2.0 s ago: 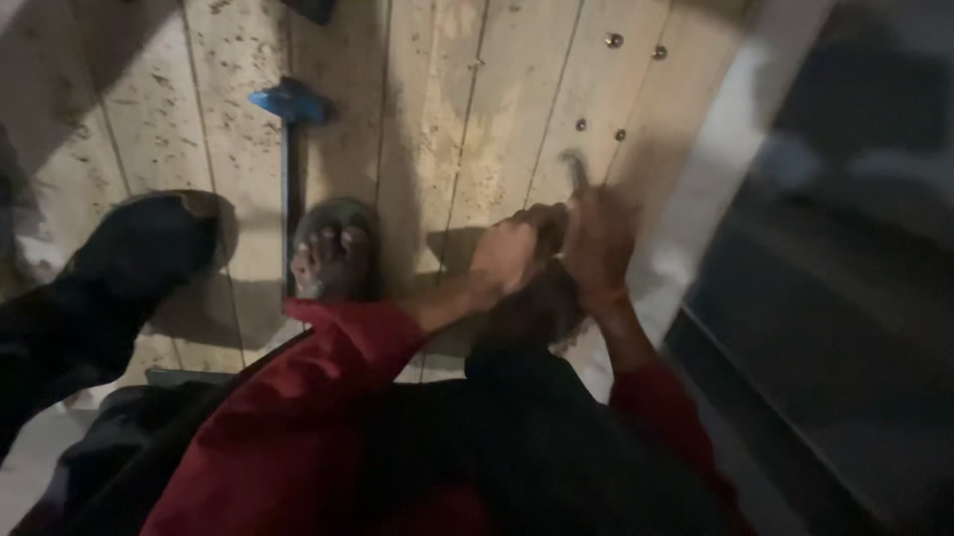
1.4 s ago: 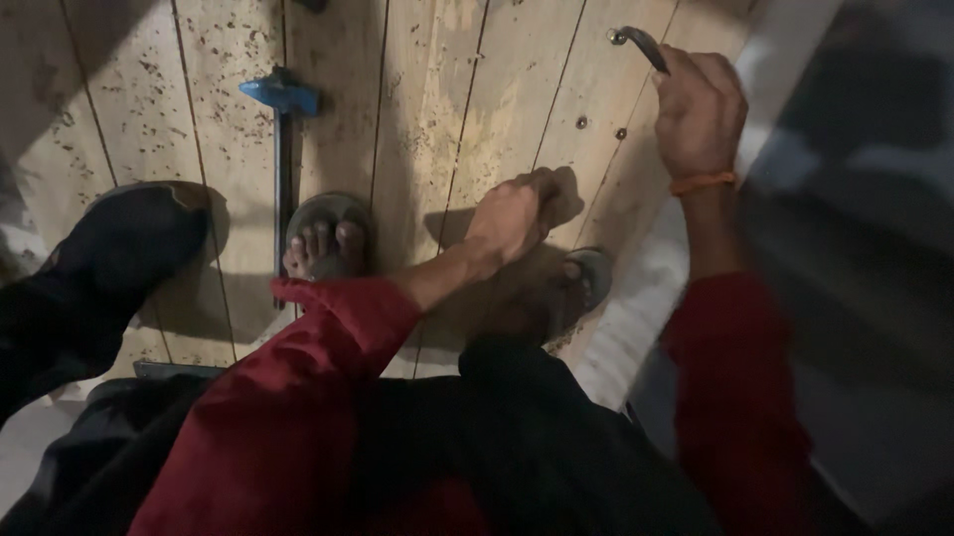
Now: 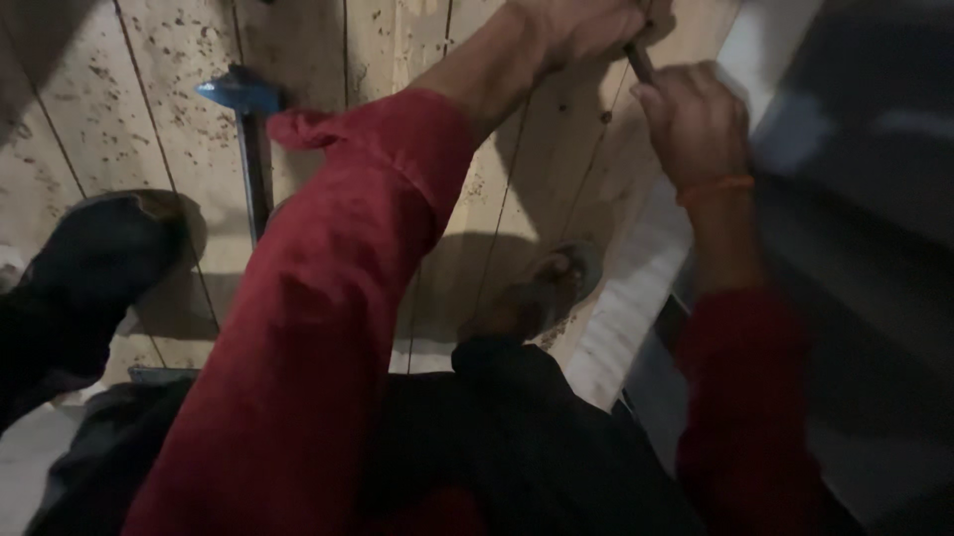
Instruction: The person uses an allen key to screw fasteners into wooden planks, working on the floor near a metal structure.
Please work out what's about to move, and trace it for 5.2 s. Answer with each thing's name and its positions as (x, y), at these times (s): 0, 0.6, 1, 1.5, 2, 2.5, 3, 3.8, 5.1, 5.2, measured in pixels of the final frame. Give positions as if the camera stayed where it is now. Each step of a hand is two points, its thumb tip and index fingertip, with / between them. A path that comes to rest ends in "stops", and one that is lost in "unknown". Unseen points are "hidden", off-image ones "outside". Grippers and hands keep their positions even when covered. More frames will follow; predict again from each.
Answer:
L-shaped metal allen key: (642, 69) (567, 91) (554, 84) (559, 80) (567, 50) (555, 58) (547, 48) (547, 46) outside outside
left hand: (632, 34)/(622, 37) (525, 189)/(522, 158) (513, 178)/(515, 141) (502, 165)/(516, 140) (509, 151)/(521, 127) (505, 166)/(512, 137) (489, 155)/(506, 103) (493, 159)/(504, 100) outside outside
right hand: (639, 89)/(649, 88) (550, 112)/(585, 77) (529, 105)/(567, 65) (534, 99)/(569, 50) (543, 93)/(574, 29) (538, 104)/(565, 51) (532, 82)/(563, 34) (533, 81)/(566, 28) outside outside

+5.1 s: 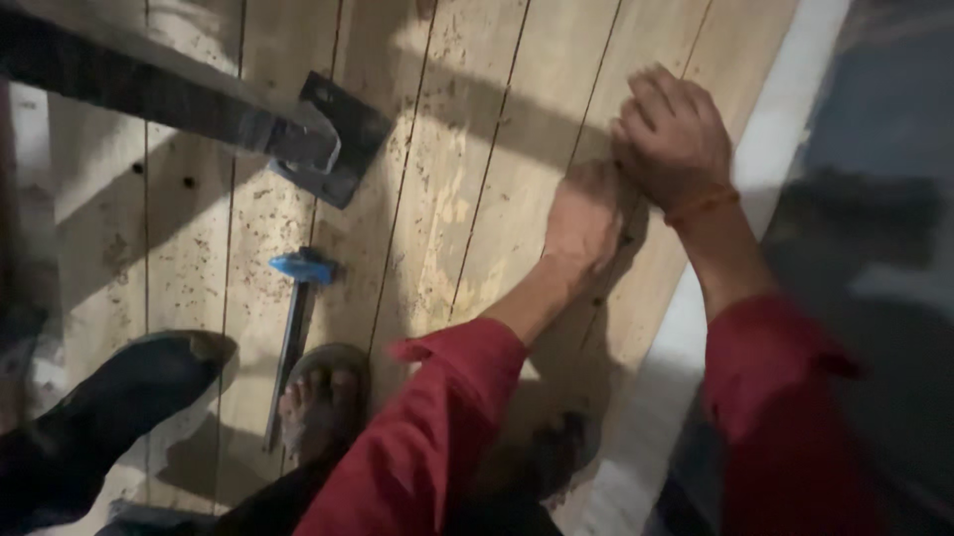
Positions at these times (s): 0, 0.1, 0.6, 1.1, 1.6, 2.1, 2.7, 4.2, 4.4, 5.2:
L-shaped metal allen key: (626, 156) (642, 156) (647, 281) (581, 298) (532, 264) (510, 143) (597, 164) (505, 270) (494, 225) (524, 218)
left hand: (613, 199)/(612, 175) (631, 205)/(632, 184) (630, 286)/(646, 266) (554, 383)/(552, 346) (466, 308)/(488, 272) (480, 148)/(483, 133) (600, 212)/(594, 196) (424, 315)/(450, 267) (425, 220)/(448, 190) (543, 245)/(525, 221)
right hand: (620, 116)/(634, 110) (645, 127)/(659, 125) (659, 298)/(674, 297) (560, 344)/(563, 346) (518, 291)/(508, 274) (502, 134)/(502, 117) (601, 126)/(610, 127) (467, 281)/(481, 293) (497, 258)/(483, 245) (544, 197)/(512, 187)

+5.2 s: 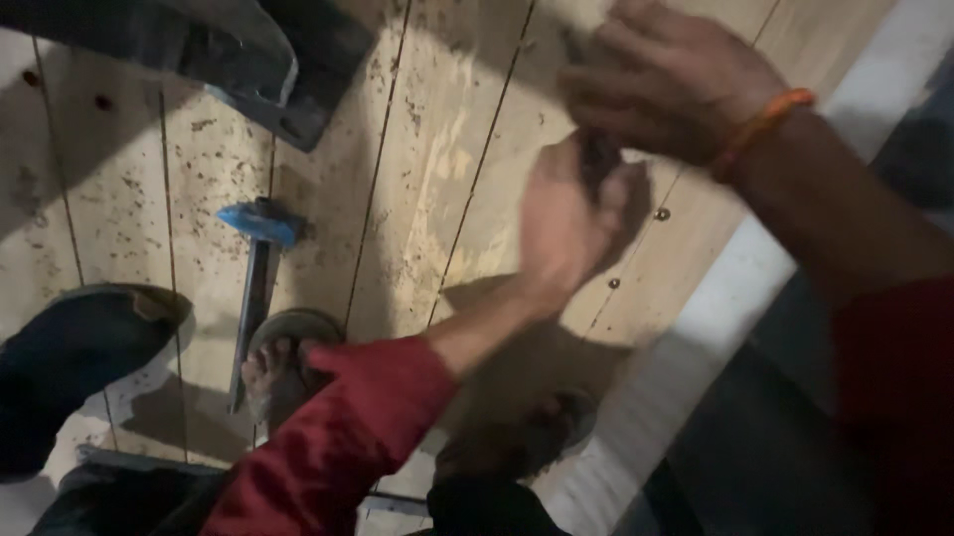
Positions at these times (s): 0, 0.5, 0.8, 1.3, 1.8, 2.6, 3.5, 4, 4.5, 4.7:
L-shaped metal allen key: (592, 137) (690, 150) (698, 197) (646, 258) (631, 268) (592, 209) (593, 146) (630, 272) (687, 220) (685, 220)
left hand: (612, 170)/(591, 141) (676, 186)/(677, 165) (671, 230)/(683, 212) (589, 328)/(605, 295) (592, 347)/(596, 317) (512, 239)/(525, 207) (544, 136)/(552, 116) (498, 323)/(500, 314) (515, 319)/(516, 315) (524, 307)/(546, 293)
right hand: (618, 113)/(585, 97) (701, 142)/(705, 129) (701, 217)/(720, 203) (645, 280)/(662, 291) (616, 282)/(619, 304) (572, 196)/(555, 214) (610, 143)/(596, 142) (640, 241)/(651, 220) (679, 228)/(688, 203) (678, 229)/(685, 204)

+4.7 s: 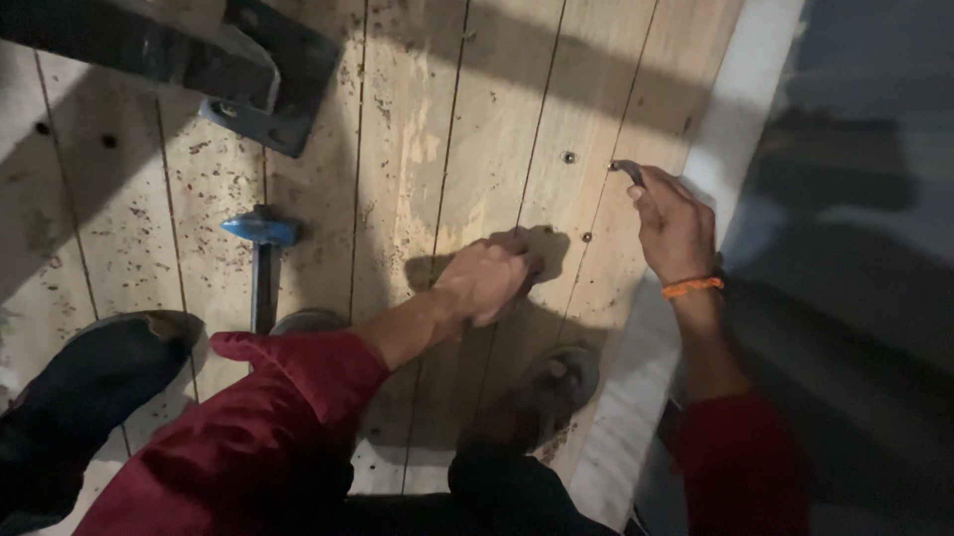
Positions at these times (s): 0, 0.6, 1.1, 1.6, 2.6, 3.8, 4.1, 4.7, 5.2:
L-shaped metal allen key: (638, 182) (662, 168) (647, 215) (594, 231) (595, 92) (696, 149) (695, 158) (663, 193) (671, 215)
left hand: (500, 293)/(519, 276) (636, 179)/(641, 160) (622, 183)/(637, 165) (536, 305)/(545, 265) (576, 20)/outside (674, 169)/(683, 152) (675, 177)/(676, 166) (631, 169)/(635, 150) (624, 177)/(625, 159)
right hand: (633, 191)/(636, 166) (649, 183)/(651, 184) (648, 241)/(655, 243) (572, 239)/(559, 253) (608, 86)/(600, 81) (710, 139)/(718, 135) (703, 174)/(705, 160) (662, 205)/(669, 184) (666, 228)/(678, 210)

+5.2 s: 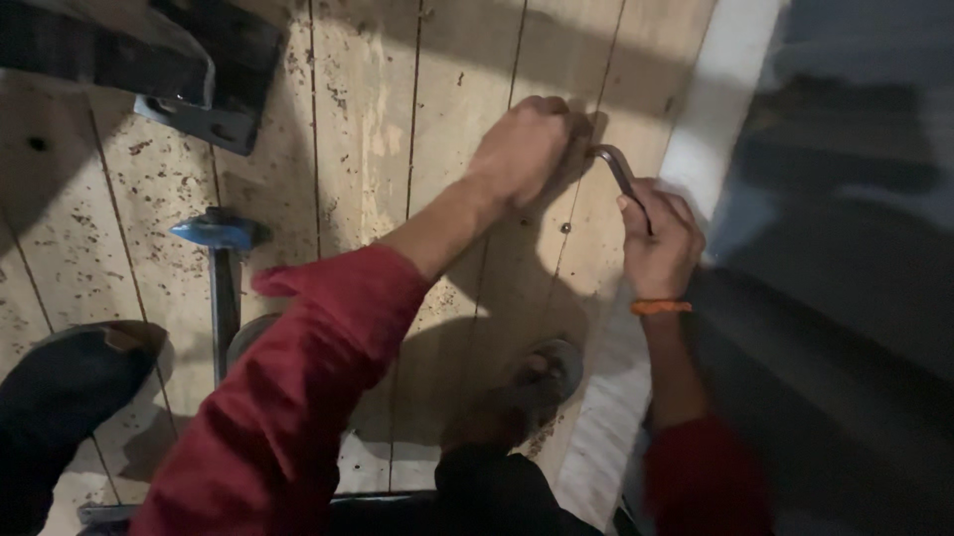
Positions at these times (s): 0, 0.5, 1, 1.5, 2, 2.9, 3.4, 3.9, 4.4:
L-shaped metal allen key: (628, 186) (630, 181) (627, 187) (574, 207) (550, 184) (532, 36) (527, 66) (553, 52) (627, 70)
left hand: (578, 150)/(578, 132) (594, 162)/(586, 154) (586, 166)/(581, 161) (522, 311)/(533, 249) (485, 260)/(494, 222) outside (582, 112)/(537, 85) (573, 127)/(545, 75) (601, 138)/(613, 89)
right hand: (623, 200)/(634, 181) (628, 196)/(638, 173) (632, 210)/(646, 210) (562, 219)/(560, 247) (518, 198)/(528, 197) (502, 28)/outside (502, 13)/outside (586, 56)/outside (636, 78)/(648, 35)

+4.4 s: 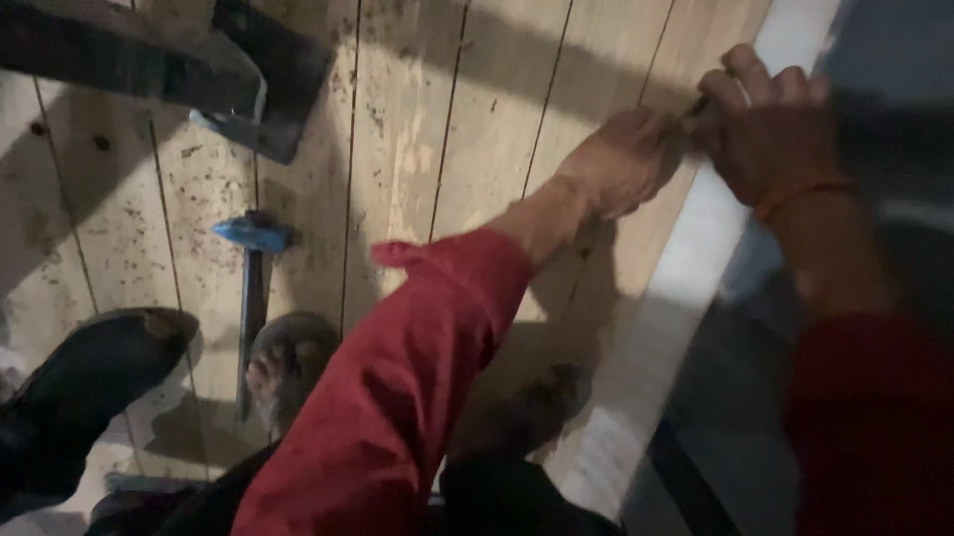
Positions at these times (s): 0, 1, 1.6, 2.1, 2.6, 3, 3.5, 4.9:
L-shaped metal allen key: (686, 118) (661, 161) (666, 213) (674, 206) (661, 217) (647, 242) (642, 238) (564, 139)
left hand: (654, 179)/(670, 134) (639, 149)/(641, 140) (602, 166)/(626, 150) (629, 192)/(615, 189) (621, 199)/(615, 197) (615, 215)/(607, 208) (611, 204)/(612, 196) (505, 126)/(520, 97)
right hand: (695, 126)/(710, 87) (666, 178)/(664, 156) (675, 230)/(679, 208) (683, 226)/(686, 203) (684, 230)/(682, 207) (643, 261)/(652, 237) (634, 262)/(635, 259) (556, 143)/(569, 145)

